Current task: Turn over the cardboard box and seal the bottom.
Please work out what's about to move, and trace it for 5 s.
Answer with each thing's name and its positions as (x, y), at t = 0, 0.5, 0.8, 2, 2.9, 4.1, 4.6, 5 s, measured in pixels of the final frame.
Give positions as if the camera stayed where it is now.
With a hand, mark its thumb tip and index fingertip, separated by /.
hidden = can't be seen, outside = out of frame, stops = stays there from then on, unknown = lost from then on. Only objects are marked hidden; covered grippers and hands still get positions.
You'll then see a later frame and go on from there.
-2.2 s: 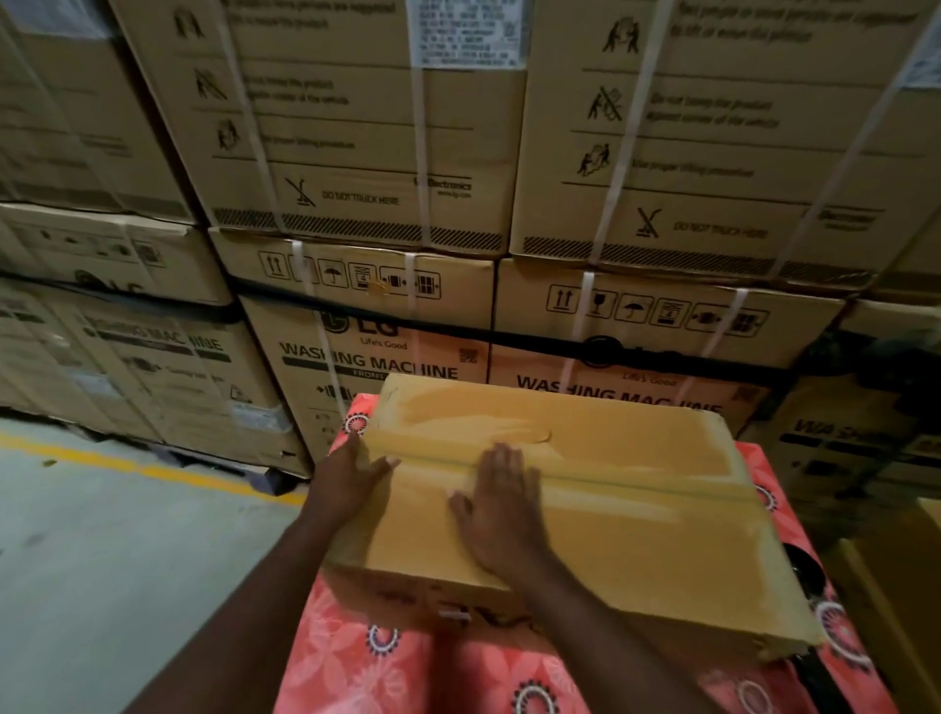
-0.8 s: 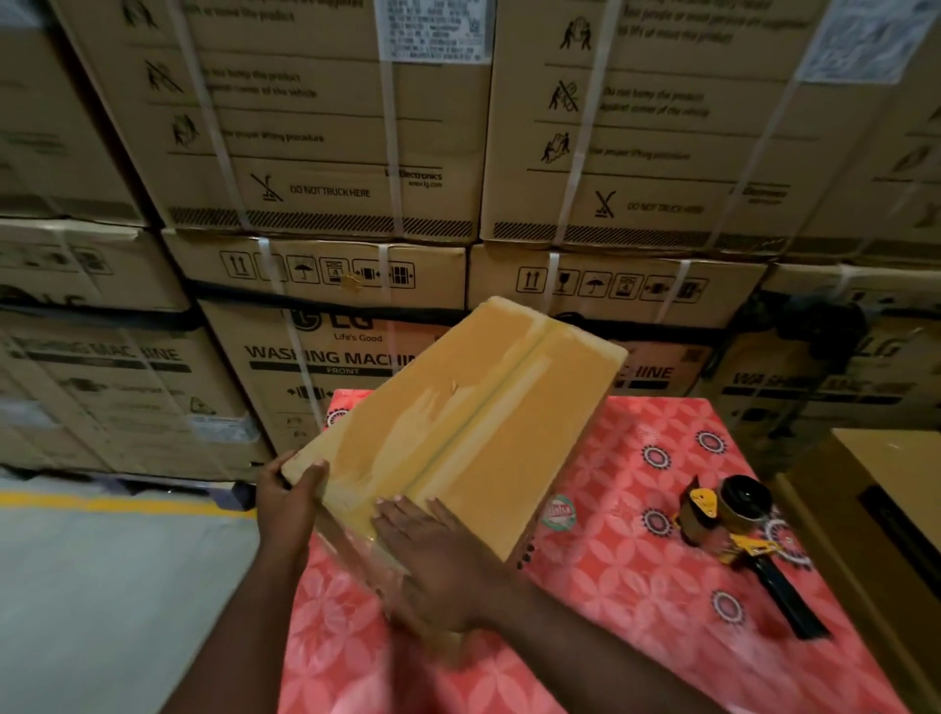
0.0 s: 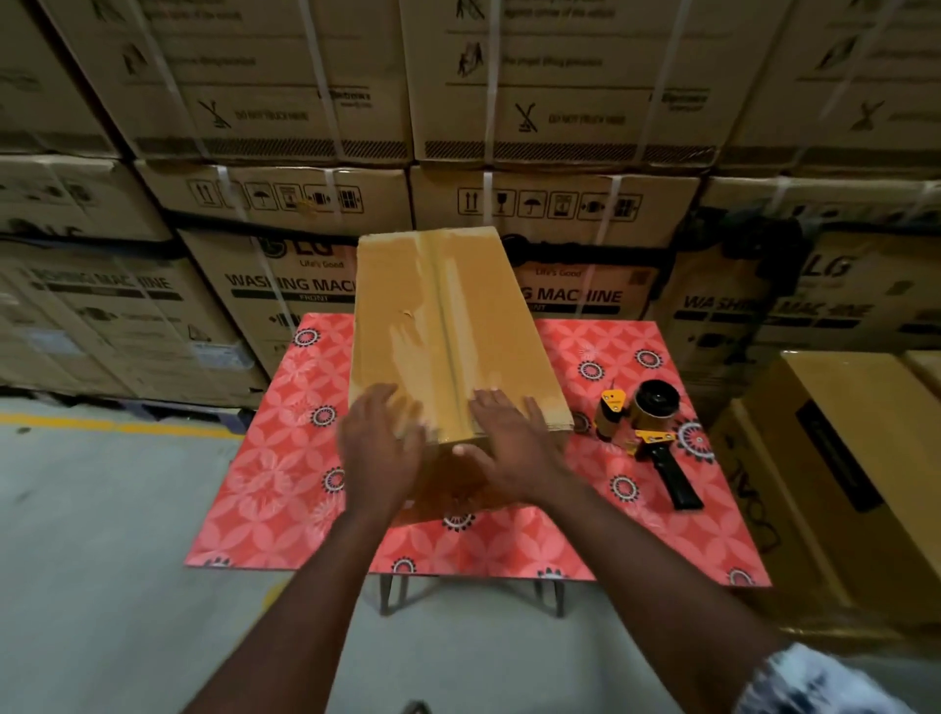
black and yellow tape dispenser: (650, 434) (650, 434) (650, 434) (631, 378) (392, 392) (402, 408) (402, 409) (470, 408)
left hand: (418, 423)/(394, 391) (441, 468)/(434, 411) (441, 469)/(435, 413) (453, 467)/(437, 411) (335, 431)/(370, 427) (347, 483)/(353, 480) (351, 454)/(352, 436) (348, 448)/(346, 435)
right hand: (457, 446)/(473, 395) (452, 450)/(473, 403) (457, 455)/(474, 402) (617, 414)/(617, 428) (434, 416)/(449, 410) (451, 422)/(467, 416) (447, 422)/(466, 416) (514, 422)/(521, 404)

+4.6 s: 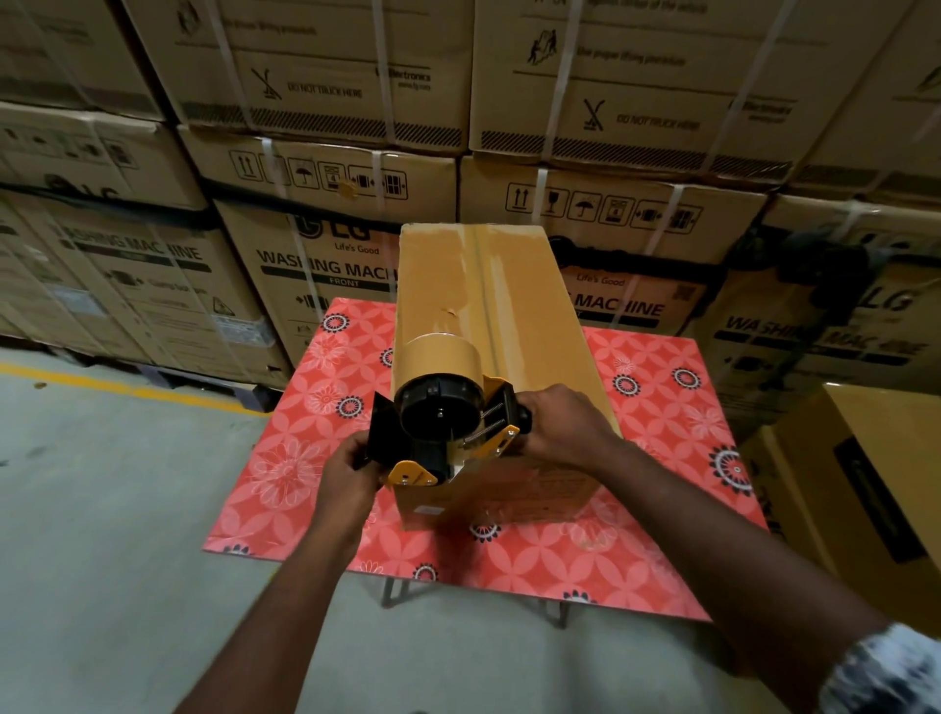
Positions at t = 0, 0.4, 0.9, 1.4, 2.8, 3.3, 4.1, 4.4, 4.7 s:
black and yellow tape dispenser: (448, 415) (518, 420) (546, 423) (568, 422) (666, 426) (700, 484) (691, 489) stops
left hand: (389, 457)/(392, 437) (388, 450)/(388, 437) (473, 484)/(473, 442) (488, 493)/(473, 437) (598, 478)/(586, 445) (597, 475)/(588, 442) (602, 471)/(589, 441) (602, 467)/(592, 445) (607, 445)/(589, 422)
right hand: (496, 435)/(514, 430) (564, 440)/(574, 422) (589, 442)/(604, 439) (615, 440)/(637, 440) (711, 454)/(717, 453) (691, 527)/(699, 540) (616, 462)/(615, 430) (618, 466)/(624, 426) (618, 444)/(604, 419)

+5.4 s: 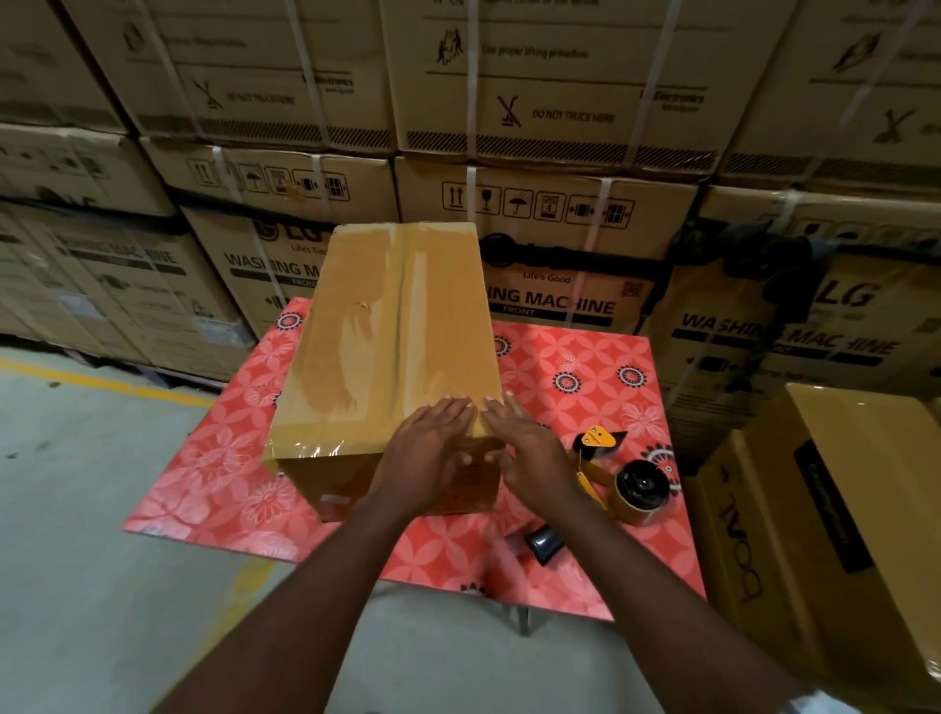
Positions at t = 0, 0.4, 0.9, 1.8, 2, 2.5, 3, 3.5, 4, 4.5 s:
brown cardboard box: (393, 362) (393, 362) (393, 362) (393, 362) (393, 362) (393, 362) (393, 362) (393, 362) (383, 382) (377, 385)
left hand: (459, 452)/(471, 406) (400, 458)/(408, 407) (367, 443)/(374, 413) (299, 448)/(312, 413) (311, 456)/(311, 408) (267, 438)/(248, 409) (359, 481)/(268, 453) (275, 408)/(276, 400) (343, 470)/(325, 452) (411, 479)/(394, 471)
right hand: (492, 454)/(483, 407) (452, 454)/(435, 416) (392, 439)/(393, 407) (336, 435)/(339, 410) (332, 432)/(332, 398) (301, 438)/(314, 397) (271, 439)/(321, 392) (350, 422)/(403, 384) (494, 384)/(548, 369) (447, 437)/(509, 418)

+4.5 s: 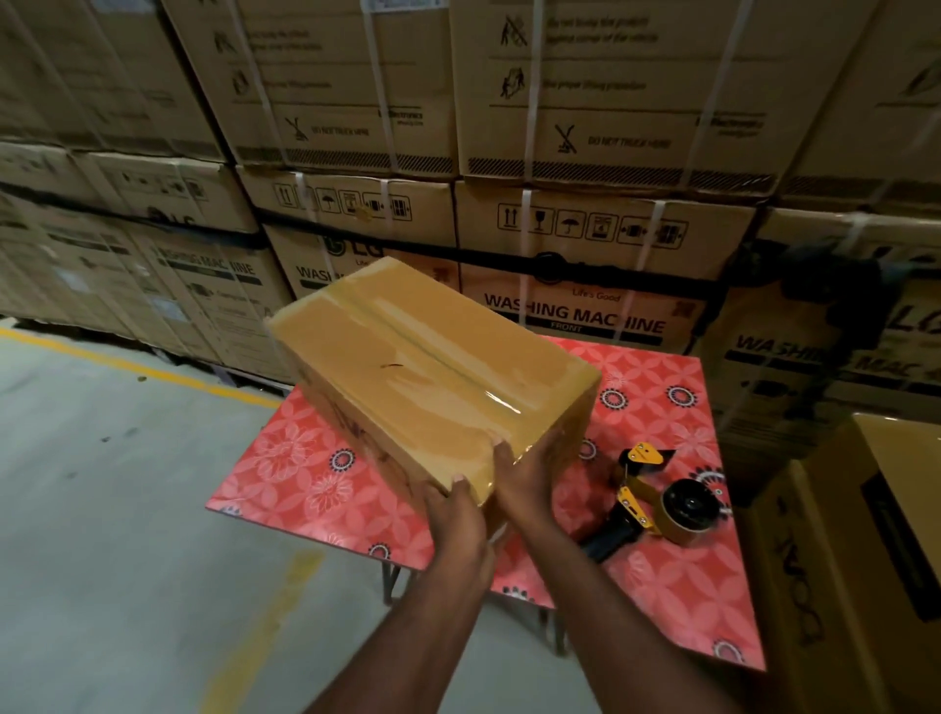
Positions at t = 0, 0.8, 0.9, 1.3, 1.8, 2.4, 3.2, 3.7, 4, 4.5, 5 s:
brown cardboard box: (434, 390) (438, 375) (435, 370) (433, 362) (449, 371) (463, 372) (401, 376) (428, 380) stops
left hand: (463, 479)/(447, 470) (347, 377)/(308, 400) (319, 366)/(268, 393) (285, 349)/(276, 352) (334, 403)/(323, 389) (341, 339)/(335, 325) (290, 391)/(267, 369) (346, 444)/(308, 429) (393, 455)/(400, 425) (398, 474)/(400, 436) (403, 475)/(404, 435)
right hand: (497, 442)/(556, 427) (574, 393)/(598, 371) (572, 393)/(597, 373) (449, 395)/(495, 382) (375, 394)/(418, 370) (300, 425)/(344, 387) (368, 474)/(371, 425) (491, 478)/(501, 438) (405, 465)/(420, 432) (562, 548)/(613, 493) (606, 506)/(598, 516)

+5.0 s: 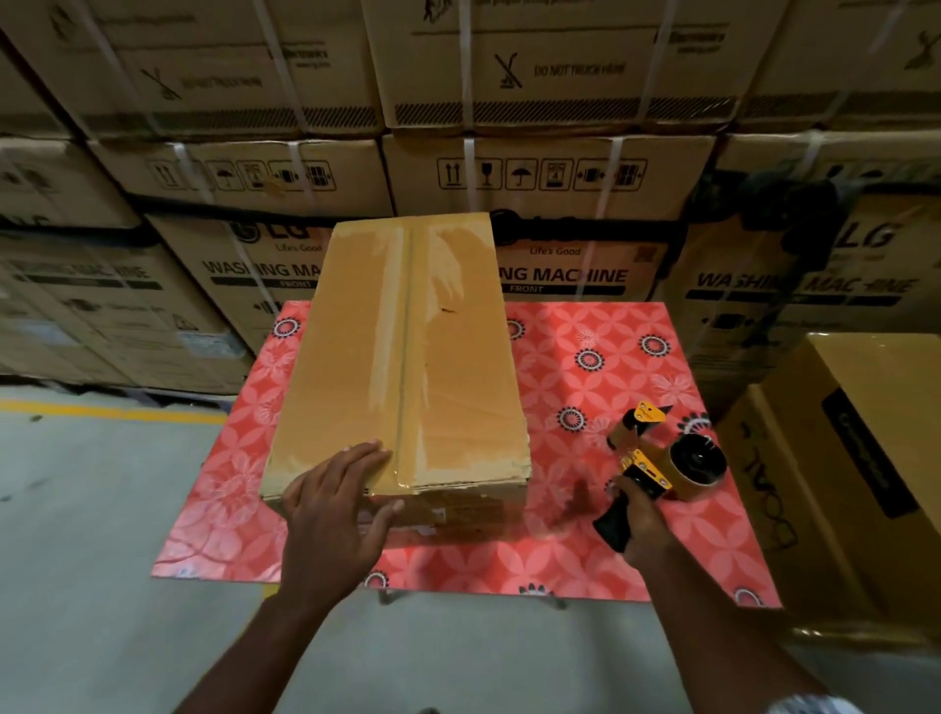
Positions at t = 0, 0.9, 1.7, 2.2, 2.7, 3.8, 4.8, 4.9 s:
black and yellow tape dispenser: (659, 462) (328, 439) (308, 434) (313, 443) (298, 448) (336, 462) (468, 444) (517, 439)
left hand: (396, 507)/(386, 457) (281, 508)/(312, 483) (227, 490)/(202, 476) (256, 471)/(278, 468) (284, 517)/(292, 514) (261, 510)/(278, 487) (383, 521)/(387, 476) (385, 521)/(388, 470)
right hand: (609, 479)/(602, 489) (374, 491)/(376, 486) (360, 469)/(381, 454) (361, 469)/(395, 453) (342, 471)/(385, 457) (409, 475)/(424, 474) (518, 472)/(547, 475) (566, 468)/(586, 470)

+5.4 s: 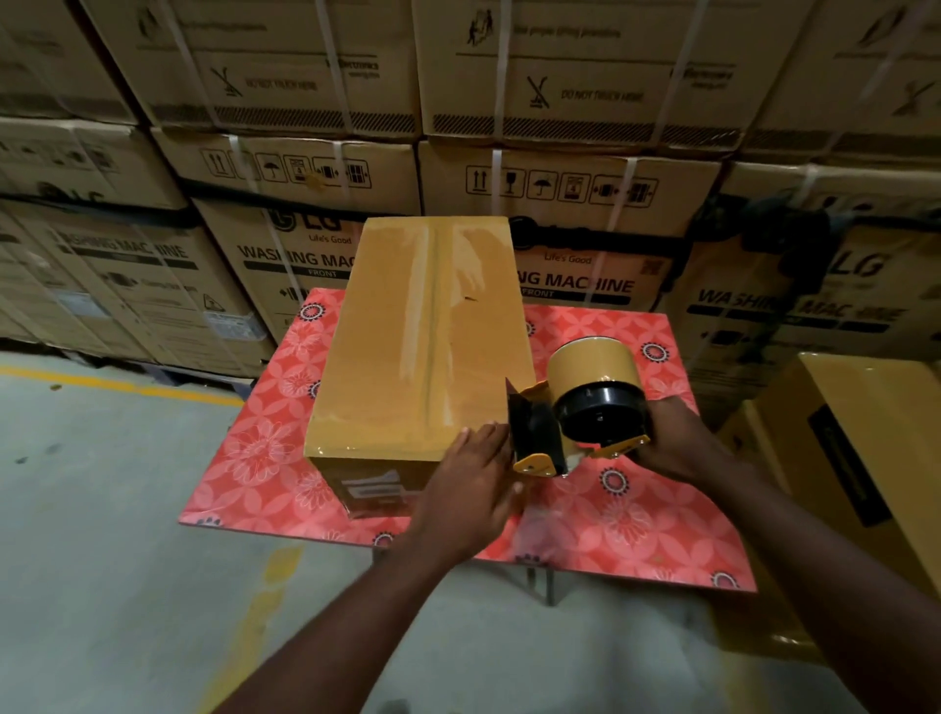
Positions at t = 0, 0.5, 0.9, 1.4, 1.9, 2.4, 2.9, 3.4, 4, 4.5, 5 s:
black and yellow tape dispenser: (584, 412) (648, 413) (593, 430) (620, 455) (629, 476) stops
left hand: (519, 481)/(517, 432) (520, 468)/(522, 425) (525, 463)/(522, 425) (522, 462)/(521, 424) (521, 462)/(521, 426) (514, 460)/(521, 424) (500, 457)/(515, 426) (465, 453)/(479, 424) (435, 462)/(448, 419) (373, 464)/(384, 415) (331, 456)/(333, 409)
right hand: (624, 440)/(628, 443) (677, 446)/(692, 454) (627, 469)/(639, 469) (625, 500)/(643, 521) (578, 456)/(558, 476) (529, 467)/(532, 424) (526, 449)/(522, 416) (512, 445)/(500, 419) (491, 455)/(476, 413) (433, 467)/(421, 414) (355, 453)/(358, 411)

